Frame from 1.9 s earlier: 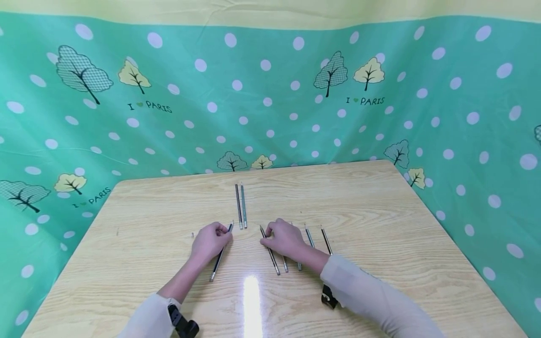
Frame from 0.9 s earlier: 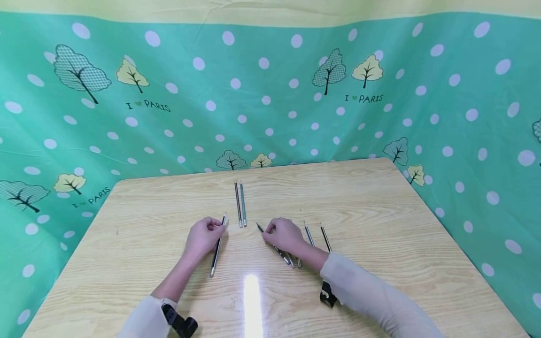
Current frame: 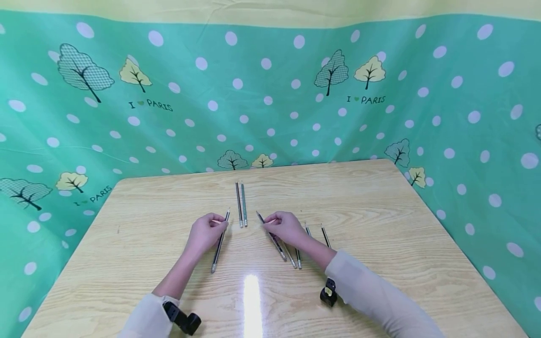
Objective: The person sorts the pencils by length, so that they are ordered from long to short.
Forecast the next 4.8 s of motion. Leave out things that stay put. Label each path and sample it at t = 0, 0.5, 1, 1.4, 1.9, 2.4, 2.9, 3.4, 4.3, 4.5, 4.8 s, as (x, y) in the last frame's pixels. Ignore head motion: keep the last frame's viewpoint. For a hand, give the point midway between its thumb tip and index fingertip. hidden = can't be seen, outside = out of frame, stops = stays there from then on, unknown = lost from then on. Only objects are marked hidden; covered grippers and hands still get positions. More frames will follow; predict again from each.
dark blue striped pencil: (220, 242) (227, 236) (238, 227) (249, 222) (258, 221) (262, 221) stops
black and yellow striped pencil: (271, 236) (273, 230) (275, 220) stops
left hand: (221, 223) (227, 218) (236, 207) (246, 202) (254, 201) stops
right hand: (260, 226) (263, 221) (267, 208) stops

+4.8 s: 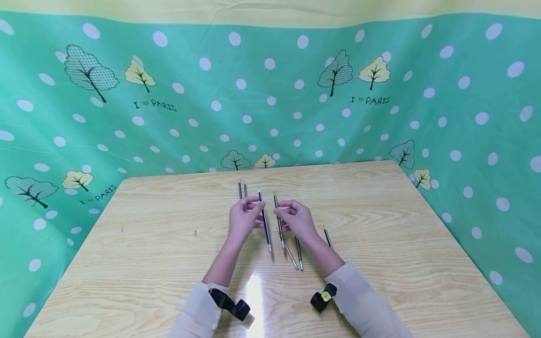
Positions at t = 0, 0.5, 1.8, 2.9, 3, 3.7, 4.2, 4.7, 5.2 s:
dark blue striped pencil: (265, 221) (263, 218) (259, 205) stops
black and yellow striped pencil: (279, 220) (280, 220) (284, 219) (285, 218) (285, 217) (287, 216) (288, 216) (291, 213) (293, 210)
left hand: (259, 201) (258, 199) (253, 187) (253, 189) (253, 189) (253, 189) stops
right hand: (272, 209) (273, 207) (277, 207) (279, 206) (279, 205) (281, 205) (282, 204) (285, 201) (287, 197)

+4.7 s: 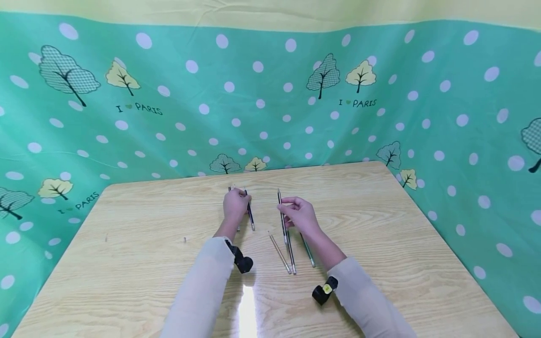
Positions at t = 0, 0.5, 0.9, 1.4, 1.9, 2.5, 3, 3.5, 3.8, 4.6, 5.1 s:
black and yellow striped pencil: (282, 217) (284, 213) (285, 210) (283, 206) (280, 201) (274, 200) (272, 202) (267, 202) (265, 203) (261, 203) (260, 204)
right hand: (276, 204) (278, 200) (279, 198) (277, 193) (274, 189) (267, 189) (265, 191) (261, 192) (258, 192) (255, 193) (253, 195)

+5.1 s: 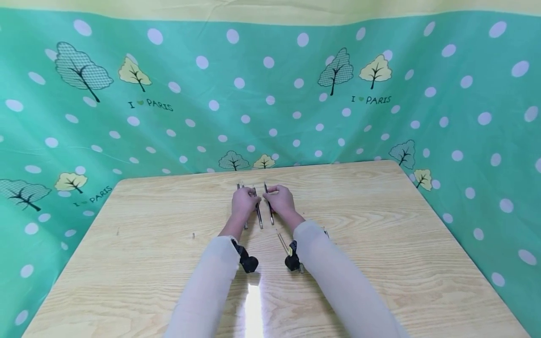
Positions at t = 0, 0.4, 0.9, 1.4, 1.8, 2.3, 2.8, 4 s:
right hand: (262, 193) (261, 194) (261, 194) (261, 196) (262, 196) (261, 196) (264, 194) (280, 193)

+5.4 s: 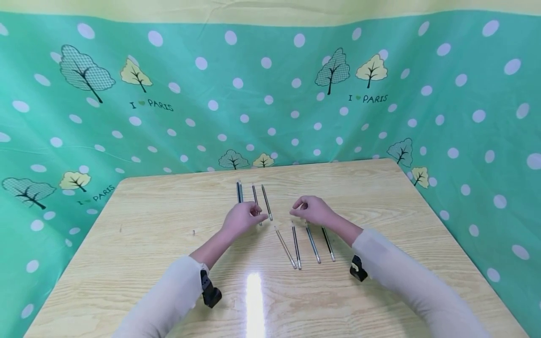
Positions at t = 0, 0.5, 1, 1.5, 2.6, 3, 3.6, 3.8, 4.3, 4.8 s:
light yellow pencil: (286, 248) (286, 248) (286, 248) (288, 248) (274, 245) (274, 244) (273, 244) (272, 243) stops
navy patterned pencil: (297, 247) (297, 247) (297, 247) (296, 248) (294, 247) (294, 247) (297, 245) (296, 243) (296, 241) (292, 235)
left hand: (261, 216) (272, 235) (276, 239) (281, 237) (274, 235) (274, 234) (273, 232) (272, 232) (271, 229) (272, 225)
right hand: (289, 212) (290, 222) (291, 229) (289, 232) (286, 235) (285, 234) (285, 233) (285, 235) (285, 232) (283, 223)

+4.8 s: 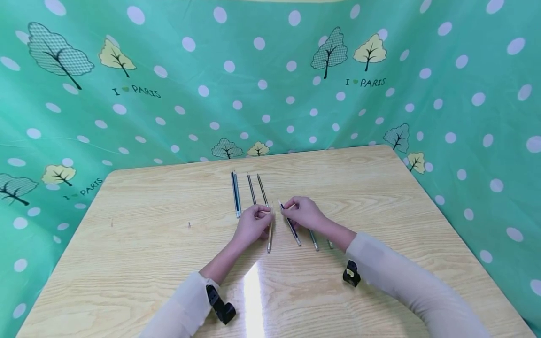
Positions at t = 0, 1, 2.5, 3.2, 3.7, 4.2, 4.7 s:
light yellow pencil: (270, 229) (273, 219) stops
left hand: (269, 215) (267, 201) stops
right hand: (280, 212) (275, 203) stops

